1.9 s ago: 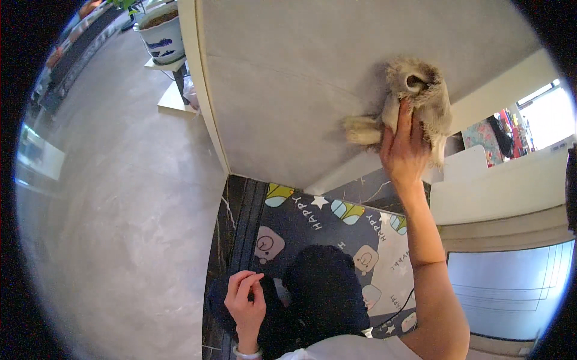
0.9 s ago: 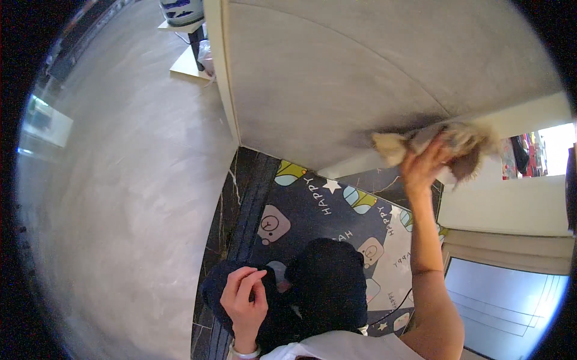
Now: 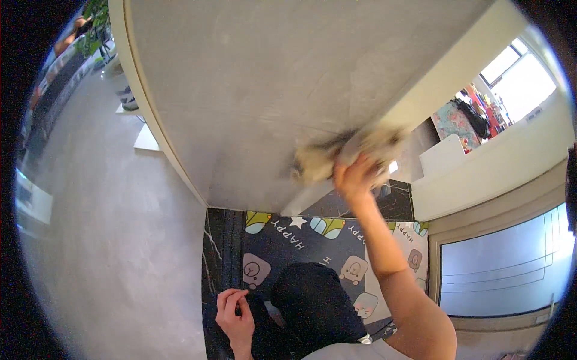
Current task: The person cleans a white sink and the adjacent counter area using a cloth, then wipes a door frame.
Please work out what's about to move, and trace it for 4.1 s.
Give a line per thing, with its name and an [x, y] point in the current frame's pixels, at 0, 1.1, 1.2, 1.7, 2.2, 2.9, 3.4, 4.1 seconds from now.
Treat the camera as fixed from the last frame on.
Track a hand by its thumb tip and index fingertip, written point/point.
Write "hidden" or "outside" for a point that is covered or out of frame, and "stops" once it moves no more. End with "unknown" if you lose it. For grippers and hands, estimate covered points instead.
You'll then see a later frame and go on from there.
beige frayed cloth: [350, 155] [201, 71] [204, 139] [203, 161] [293, 165] hidden outside hidden
left hand: [241, 298]/[244, 294] [242, 291]/[244, 287] [243, 292]/[246, 288] [241, 299]/[243, 296] [241, 296]/[242, 292] [243, 289]/[246, 286] [239, 286]/[242, 283] [239, 285]/[243, 282]
right hand: [338, 160]/[354, 138] [192, 123]/[164, 95] [221, 170]/[211, 156] [213, 182]/[202, 163] [304, 189]/[300, 175] unknown

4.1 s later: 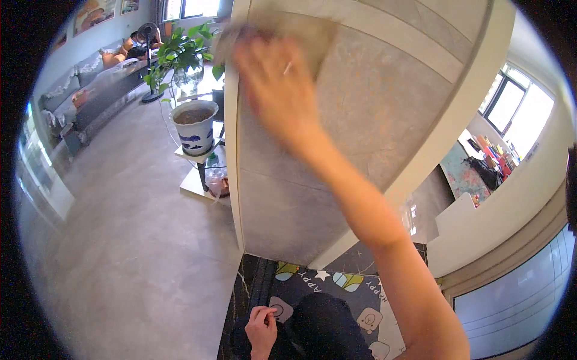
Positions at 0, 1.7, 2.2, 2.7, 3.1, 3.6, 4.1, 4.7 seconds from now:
beige frayed cloth: [281, 45] [337, 257] [296, 227] [254, 242] [278, 248] outside outside outside
left hand: [270, 312]/[274, 311] [259, 324]/[262, 319] [270, 320]/[273, 315] [266, 332]/[269, 326] [258, 328]/[255, 318] [337, 177]/[332, 146] unknown
right hand: [256, 82]/[245, 51] [332, 261]/[339, 252] [298, 228]/[296, 219] [241, 243]/[233, 231] [274, 247]/[268, 245] [317, 7]/[314, 3] [486, 14]/[439, 12] unknown

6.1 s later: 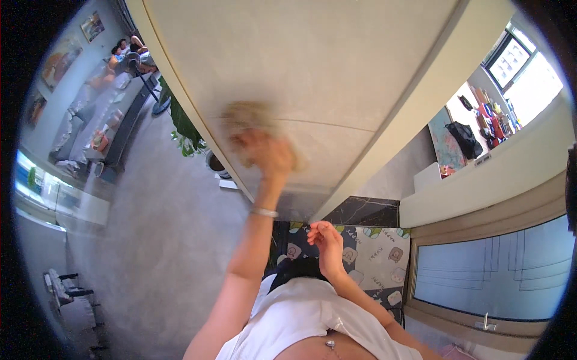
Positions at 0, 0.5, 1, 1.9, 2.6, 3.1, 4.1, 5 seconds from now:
beige frayed cloth: [254, 128] [277, 98] [339, 106] [365, 80] [344, 112] stops
left hand: [282, 132]/[270, 115] [297, 109]/[282, 83] [357, 139]/[357, 126] [383, 114]/[392, 94] [368, 143]/[369, 130] [368, 144]/[370, 131] [368, 142]/[372, 121] [370, 143]/[373, 119]
right hand: [322, 225]/[312, 227] [315, 220]/[305, 222] [321, 217]/[312, 218] [356, 195]/[344, 196] [424, 74]/[415, 113] [425, 73]/[416, 113] [421, 72]/[411, 111] [422, 73]/[411, 109]

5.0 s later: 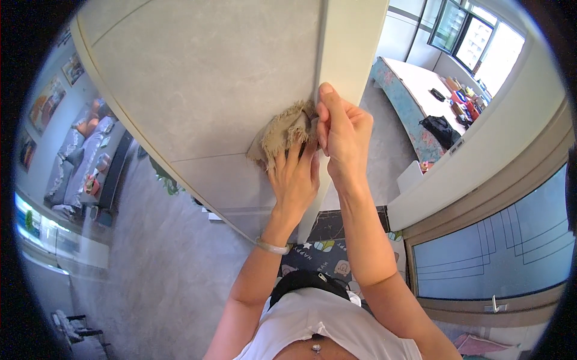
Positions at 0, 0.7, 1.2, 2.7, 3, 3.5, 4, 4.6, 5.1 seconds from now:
beige frayed cloth: [285, 134] [284, 134] [285, 133] [304, 92] [305, 102] [315, 119] [300, 124] [300, 111] [289, 134]
left hand: [314, 158]/[312, 136] [313, 158]/[313, 138] [315, 159]/[313, 141] [316, 116]/[320, 98] [319, 125]/[320, 107] [330, 139]/[333, 134] [312, 136]/[317, 122] [314, 128]/[319, 117] [303, 150]/[304, 146]
right hand: [327, 86]/[323, 122] [328, 87]/[323, 122] [327, 83]/[326, 120] [342, 195]/[339, 223] [341, 198]/[337, 224] [338, 196]/[336, 223] [338, 196]/[335, 224] [338, 197]/[336, 223] [328, 197]/[327, 225]

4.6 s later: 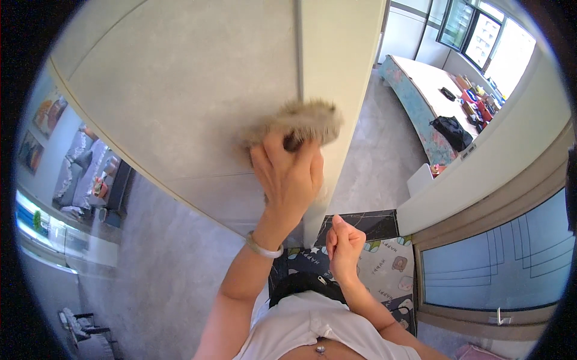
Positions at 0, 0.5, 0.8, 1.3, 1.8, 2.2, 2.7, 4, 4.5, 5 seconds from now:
beige frayed cloth: [294, 128] [285, 150] [165, 163] [175, 137] [176, 130] [231, 120] [276, 122] [258, 155] [259, 195] [231, 184]
left hand: [310, 146]/[315, 134] [301, 167]/[302, 162] [163, 155]/[140, 154] [207, 126]/[192, 123] [200, 137]/[186, 127] [246, 137]/[238, 110] [294, 146]/[305, 121] [276, 185]/[275, 154] unknown
right hand: [338, 217]/[335, 244] [327, 218]/[326, 246] [338, 217]/[336, 244] [312, 217]/[313, 245] [306, 216]/[303, 240] [294, 214]/[295, 244] [291, 219]/[292, 244] [268, 209]/[275, 173] [264, 203]/[251, 185] [230, 196]/[232, 185]

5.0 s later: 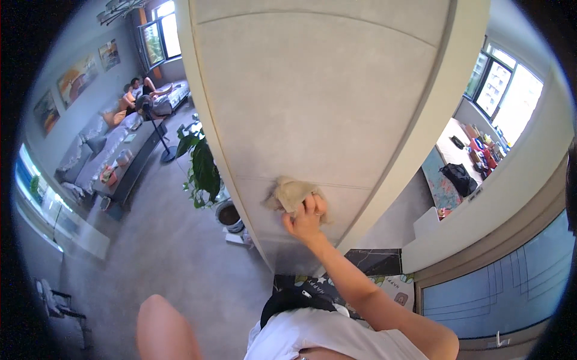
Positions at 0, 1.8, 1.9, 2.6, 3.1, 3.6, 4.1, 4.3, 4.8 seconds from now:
beige frayed cloth: [294, 196] [351, 168] [350, 169] [337, 202] [362, 193] [360, 215] [389, 163] [382, 173] [388, 155]
right hand: [289, 208]/[297, 198] [340, 183]/[346, 172] [338, 190]/[344, 179] [329, 217]/[333, 211] [346, 204]/[354, 192] [348, 219]/[355, 211] [361, 166]/[376, 150] [362, 172]/[374, 155] [368, 164]/[381, 147]

